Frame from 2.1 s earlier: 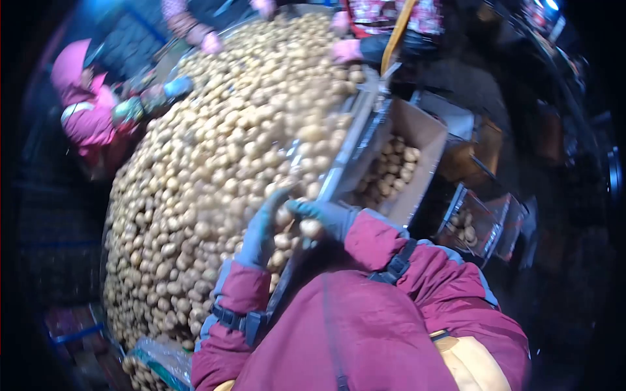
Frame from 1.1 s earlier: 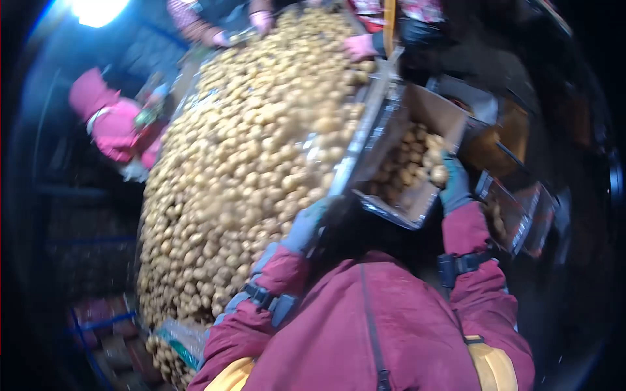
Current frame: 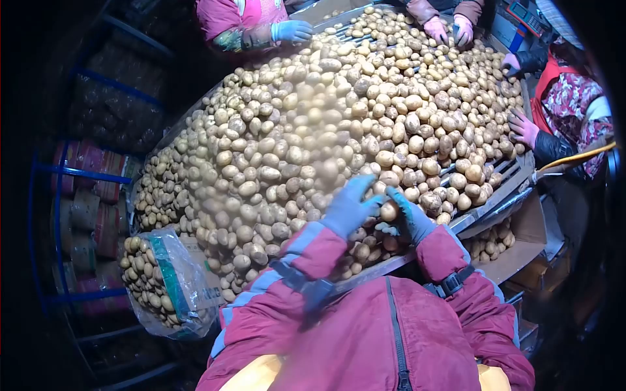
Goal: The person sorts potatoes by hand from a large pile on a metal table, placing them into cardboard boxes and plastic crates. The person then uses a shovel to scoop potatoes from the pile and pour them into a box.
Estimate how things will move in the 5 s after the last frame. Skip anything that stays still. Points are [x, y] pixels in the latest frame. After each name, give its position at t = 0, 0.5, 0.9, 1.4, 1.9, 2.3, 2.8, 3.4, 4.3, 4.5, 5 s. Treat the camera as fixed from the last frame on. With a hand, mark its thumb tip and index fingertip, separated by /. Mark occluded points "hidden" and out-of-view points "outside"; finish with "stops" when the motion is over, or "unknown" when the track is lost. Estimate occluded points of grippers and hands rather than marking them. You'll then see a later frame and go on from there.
round tan potato: [389, 211] [408, 228] [419, 237] [423, 245] [440, 266] [468, 287] [476, 303] [487, 311] [494, 318] [490, 319] [492, 329]
small greenish potato: hidden hidden hidden hidden hidden hidden hidden [496, 295] [505, 301] [497, 297] [504, 312]
left hand: [380, 197]/[372, 174] [367, 190]/[363, 183] [363, 173]/[359, 167] [365, 171]/[362, 163] [439, 254]/[445, 225] [424, 249]/[430, 224] [412, 262]/[425, 236] stops
right hand: [390, 188]/[378, 197] [398, 229]/[394, 223] [412, 219]/[400, 219] [418, 219]/[404, 225] [438, 240]/[426, 239] [471, 267]/[458, 265] [490, 282]/[471, 281] [494, 296]/[491, 286] [508, 303]/[496, 293] [502, 305]/[494, 294] [502, 318]/[503, 304]

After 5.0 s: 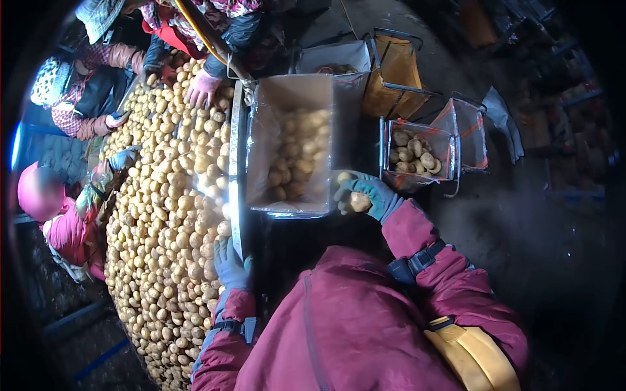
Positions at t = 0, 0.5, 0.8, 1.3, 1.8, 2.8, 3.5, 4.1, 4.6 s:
round tan potato: [360, 201] [351, 201] [350, 202] [350, 204] [399, 193] [305, 187] [223, 225] [218, 190] [214, 194]
small greenish potato: [345, 178] [334, 182] [336, 182] [334, 182] [395, 167] hidden hidden hidden hidden
right hand: [348, 186]/[335, 176] [337, 180]/[328, 183] [341, 171]/[335, 187] [336, 184]/[324, 176] [399, 163]/[378, 172] [294, 164]/[280, 173] [207, 223]/[210, 229] [202, 184]/[206, 193] [200, 187]/[206, 196]

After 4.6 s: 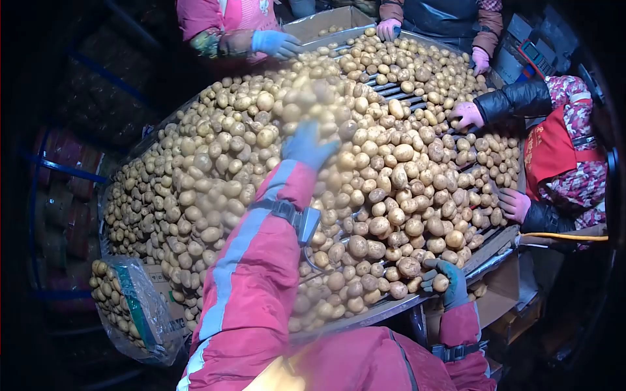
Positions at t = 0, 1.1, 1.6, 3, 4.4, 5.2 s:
round tan potato: [440, 282] [440, 279] [439, 281] outside [443, 330] [439, 302]
large tan potato: hidden [327, 91] [390, 217] outside hidden hidden
left hand: [338, 145]/[313, 118] [341, 113]/[335, 97] [396, 232]/[392, 202] [367, 320]/[389, 304] [359, 291]/[358, 267] [423, 192]/[408, 152]
right hand: [442, 262]/[429, 263] [444, 260]/[431, 261] [442, 263]/[432, 261] outside/[455, 386] [448, 315]/[433, 310] [441, 282]/[427, 279]

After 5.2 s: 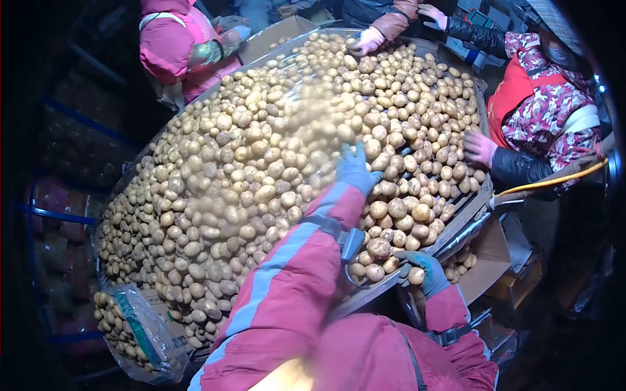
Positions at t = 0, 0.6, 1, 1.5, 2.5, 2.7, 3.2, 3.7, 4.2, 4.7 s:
round tan potato: [416, 276] [420, 273] [419, 273] [419, 273] [417, 273] [416, 274] [398, 277] [390, 297] [451, 337] [500, 325]
pale oblong potato: hidden hidden hidden hidden [279, 189] [278, 195] [288, 215] [361, 271] [456, 317] [530, 309]
left hand: [379, 174]/[356, 140] [297, 169]/[271, 146] [346, 211]/[336, 180] [255, 215]/[229, 193] [279, 193]/[276, 182] [281, 201]/[277, 190] [279, 213]/[285, 196] [357, 271]/[362, 252] [426, 308]/[427, 298] [414, 314]/[416, 305]
right hand: [412, 256]/[399, 256] [416, 255]/[400, 257] [414, 250]/[399, 255] [415, 251]/[400, 256] [416, 250]/[400, 255] [414, 250]/[400, 254] [394, 253]/[380, 255] [381, 265]/[363, 270] [459, 321]/[445, 321] [517, 313]/[507, 305]

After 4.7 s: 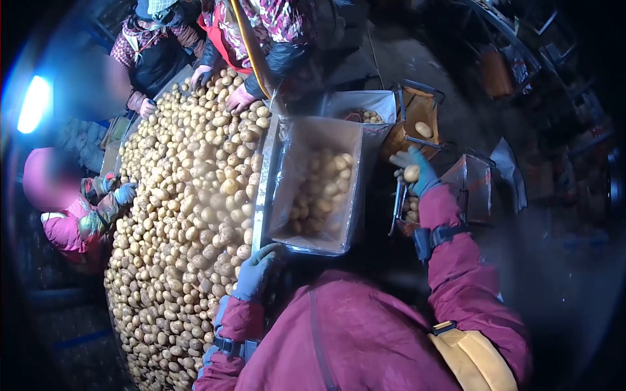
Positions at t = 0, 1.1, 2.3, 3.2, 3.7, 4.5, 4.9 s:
round tan potato: [412, 173] [218, 262] [235, 267] [232, 274] [234, 274] stops
left hand: [274, 254]/[277, 246] [214, 268]/[217, 257] [196, 267]/[186, 258] [177, 296]/[162, 297] [199, 264]/[175, 258] [196, 284]/[173, 274] [159, 288]/[148, 286]
right hand: [412, 147]/[399, 153] [212, 248]/[215, 259] [218, 262]/[216, 269] [211, 268]/[214, 274] [213, 269]/[220, 273] [220, 262]/[225, 268] [218, 263]/[223, 269]

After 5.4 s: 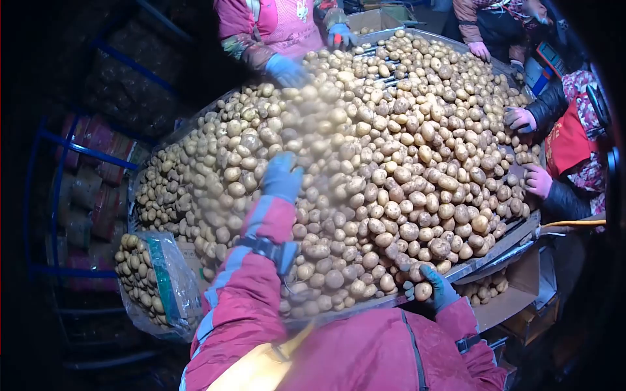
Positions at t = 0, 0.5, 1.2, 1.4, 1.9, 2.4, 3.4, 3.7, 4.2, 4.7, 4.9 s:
round tan potato: [423, 290] [423, 290] [439, 287] [445, 300] [469, 334] [480, 340] hidden hidden hidden hidden hidden
brown potato: [417, 273] [416, 272] [446, 265] [456, 281] [482, 316] [494, 326] hidden hidden hidden hidden hidden
dusty oval potato: hidden [316, 172] [424, 266] [441, 284] [467, 320] [481, 327] hidden hidden hidden hidden hidden
pale yellow oval potato: hidden hidden hidden hidden hidden hidden hidden hidden [446, 195] [479, 276] [498, 307]
left hand: [299, 167]/[292, 155] [319, 171]/[319, 157] [426, 266]/[429, 244] [443, 301]/[440, 269] [458, 331]/[468, 303] [460, 331]/[471, 307] [392, 223]/[386, 190] [453, 192]/[460, 172] [445, 183]/[449, 181] [475, 294]/[480, 269] [473, 293]/[478, 280]
right hand: [424, 267]/[414, 269] [423, 265]/[408, 269] [459, 261]/[440, 254] [468, 279]/[450, 269] [487, 313]/[481, 311] [506, 326]/[488, 314] [507, 238]/[505, 231] [491, 232]/[494, 224] [498, 235]/[496, 225] [474, 281]/[468, 270] [496, 310]/[485, 302]

